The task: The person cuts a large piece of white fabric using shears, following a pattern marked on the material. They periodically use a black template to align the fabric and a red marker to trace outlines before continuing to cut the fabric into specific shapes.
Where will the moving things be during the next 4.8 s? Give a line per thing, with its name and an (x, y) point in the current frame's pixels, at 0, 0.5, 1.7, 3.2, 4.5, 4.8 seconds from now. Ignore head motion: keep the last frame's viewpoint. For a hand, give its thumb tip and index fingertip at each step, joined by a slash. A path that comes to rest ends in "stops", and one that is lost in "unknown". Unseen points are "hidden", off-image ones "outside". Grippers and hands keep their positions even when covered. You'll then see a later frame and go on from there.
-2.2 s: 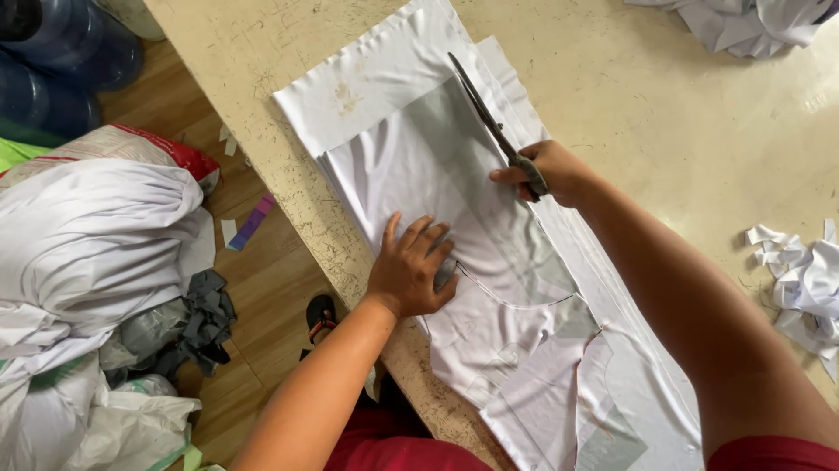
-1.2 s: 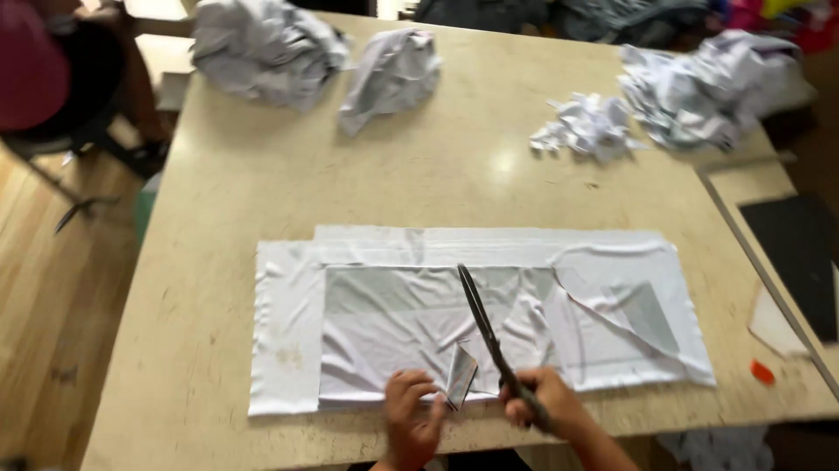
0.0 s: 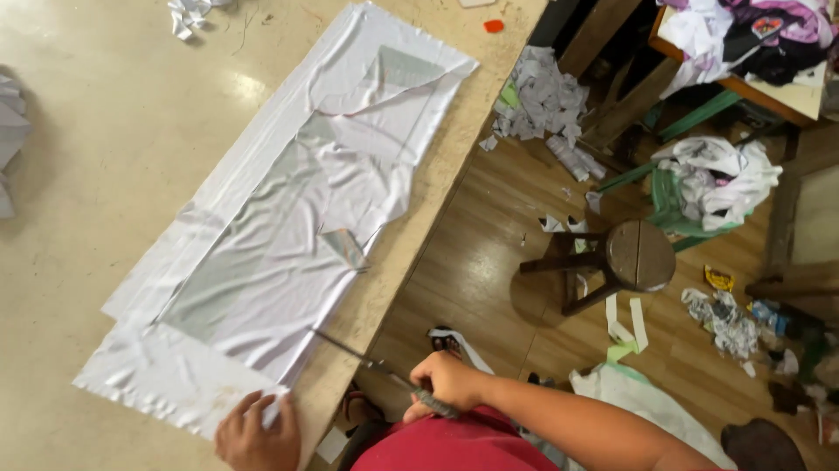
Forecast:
large metal shears: (378, 366) (371, 406) (324, 408) (262, 369) (210, 344) (325, 379)
long white fabric offcut: (341, 85) (341, 85) (341, 85) (341, 85) (341, 85) (291, 120)
left hand: (282, 395)/(272, 401) (261, 420)/(256, 423) (269, 406)/(266, 407) (264, 412)/(267, 407) (253, 413)/(258, 409) (148, 376)/(133, 367)
right hand: (406, 422)/(426, 405) (399, 460)/(416, 447) (341, 460)/(359, 448) (278, 424)/(296, 409) (219, 391)/(245, 379) (335, 425)/(356, 414)

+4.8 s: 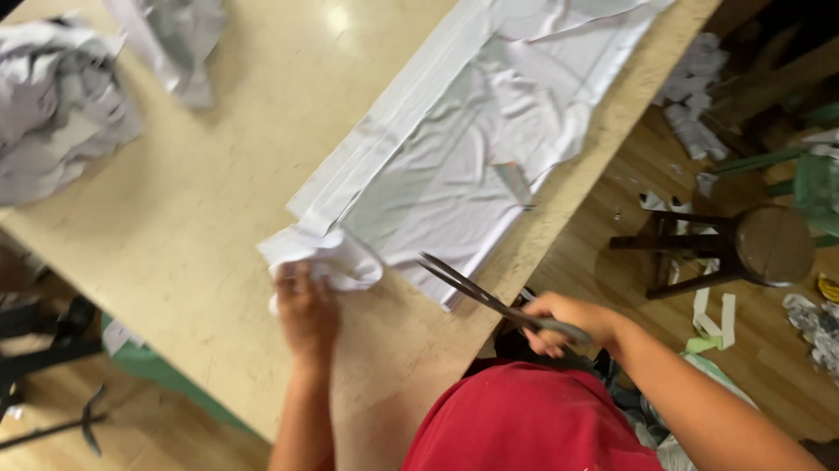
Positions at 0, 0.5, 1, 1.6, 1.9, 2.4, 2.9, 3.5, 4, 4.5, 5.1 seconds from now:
large metal shears: (505, 309) (668, 292) (733, 174) outside outside outside outside stops
white and grey garment panel: (465, 164) (465, 164) (466, 166) (459, 177) (470, 179) (503, 141) (491, 142) (484, 150) (495, 179) (485, 183) (486, 174)
long white fabric offcut: (452, 46) outside stops
left hand: (321, 278)/(312, 268) (425, 164)/(419, 143) (539, 176)/(508, 155) (494, 185)/(469, 171) (498, 180)/(482, 184) (568, 81)/(546, 98) (474, 179)/(436, 198) (434, 262)/(425, 279) (401, 326)/(392, 344) (393, 323)/(386, 335) (395, 313)/(374, 326)
right hand: (523, 352)/(534, 346) (683, 329)/(684, 328) (742, 196)/(743, 202) (721, 13)/(708, 18) outside outside (601, 56)/(581, 36) (611, 37)/(592, 19) (630, 10)/outside (617, 38)/(624, 40) (630, 31)/(646, 45)

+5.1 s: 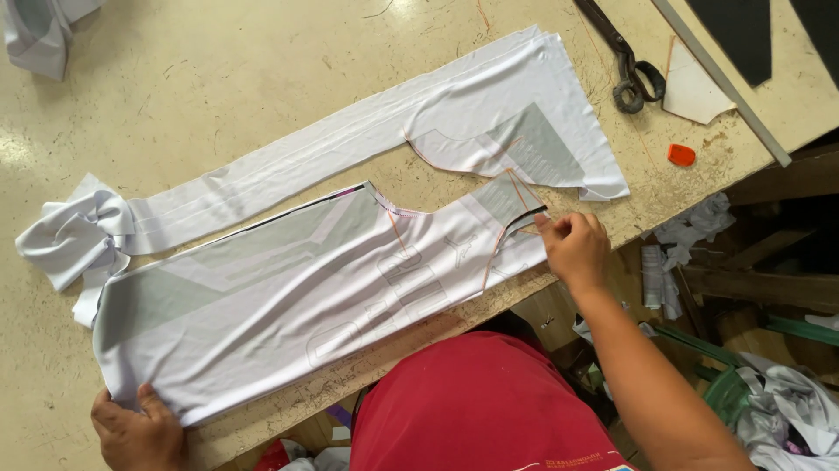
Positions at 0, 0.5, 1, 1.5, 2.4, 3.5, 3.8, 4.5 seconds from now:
white and grey garment panel: (315, 288) (325, 294) (256, 317) (325, 291) (332, 284) outside stops
small black template with white back: (692, 86) (692, 86) (692, 86) (692, 86) (692, 86) (692, 86) (697, 83) (714, 83)
left hand: (140, 389)/(107, 395) (171, 385)/(150, 389) (173, 379)/(163, 387) (282, 327)/(250, 318) (313, 274)/(307, 255) (566, 220)/(551, 185) (626, 227)/(605, 179) (573, 204)/(544, 167)
right hand: (534, 216)/(555, 232) (509, 221)/(520, 223) (346, 337)/(329, 309) (373, 276)/(386, 257) (446, 276)/(442, 266) (690, 114)/(711, 92) (683, 126)/(708, 85) (643, 176)/(648, 159)

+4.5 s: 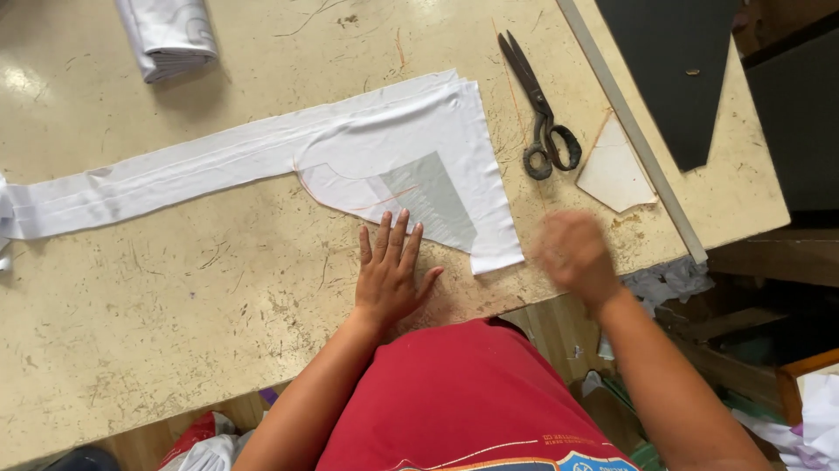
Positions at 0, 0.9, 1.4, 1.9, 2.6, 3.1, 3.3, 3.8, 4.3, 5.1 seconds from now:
small black template with white back: (615, 171) (443, 229) (426, 202) (418, 203) stops
left hand: (445, 270)/(421, 226) (394, 235)/(396, 234) (365, 204)/(366, 202) (358, 206)/(358, 207) (370, 219)/(360, 213) stops
right hand: (533, 251)/(540, 236) (486, 207)/(480, 215) (457, 185)/(452, 178) (450, 189)/(445, 179) stops

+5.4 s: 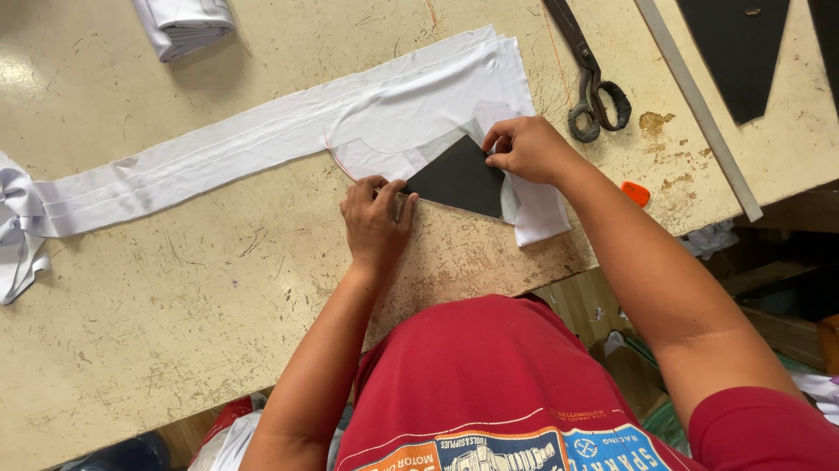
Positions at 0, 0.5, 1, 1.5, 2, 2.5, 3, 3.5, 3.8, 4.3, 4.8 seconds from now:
red marking chalk: (636, 194) (636, 194) (636, 194) (637, 191) (514, 206) (513, 189) (516, 181) (529, 218) (509, 163) (501, 162) (440, 98)
left hand: (412, 193)/(402, 187) (427, 195)/(440, 187) (478, 204)/(481, 192) (494, 215)/(485, 184) (496, 218)/(486, 181) (496, 218)/(487, 182) (496, 218)/(487, 182) (495, 218)/(487, 183) (494, 217)/(487, 181) (495, 218)/(487, 182) (488, 209)/(487, 184)
right hand: (492, 163)/(487, 152) (490, 165)/(488, 155) (548, 151)/(556, 148) (619, 201)/(632, 188) (514, 216)/(517, 192) (511, 189)/(522, 179) (520, 182)/(530, 169) (527, 227)/(523, 210) (514, 170)/(509, 150) (507, 170)/(499, 152) (447, 98)/(439, 94)

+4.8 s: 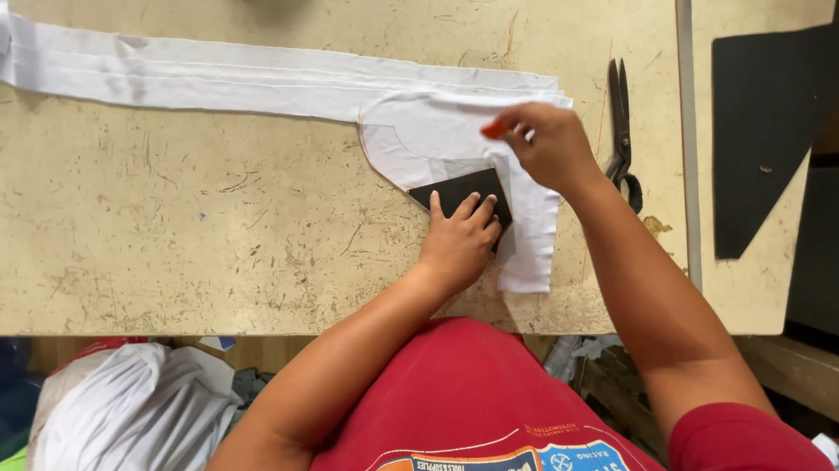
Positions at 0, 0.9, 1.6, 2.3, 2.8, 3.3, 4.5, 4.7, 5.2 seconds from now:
large metal shears: (621, 141) (621, 141) (621, 141) (621, 141) (621, 141) (621, 141) (621, 141) (619, 146) (593, 192)
small black template with white back: (465, 196) (465, 196) (465, 196) (475, 203) (472, 204) (490, 220) (693, 139) stops
red marking chalk: (494, 128) (343, 217) (622, 248) stops
left hand: (486, 246)/(494, 222) (486, 252)/(494, 222) (483, 256)/(497, 221) (475, 221)/(468, 162) (475, 222)/(467, 161) (502, 212)/(498, 211) (527, 281)/(532, 253) (526, 280)/(530, 252) (467, 267)/(474, 237)
right hand: (498, 130)/(493, 124) (348, 212)/(341, 217) (628, 252)/(641, 240) (554, 295)/(561, 296) (532, 302)/(545, 293) (565, 297)/(565, 280) (635, 211)/(630, 212) (613, 199)/(611, 195) (574, 227)/(582, 230)

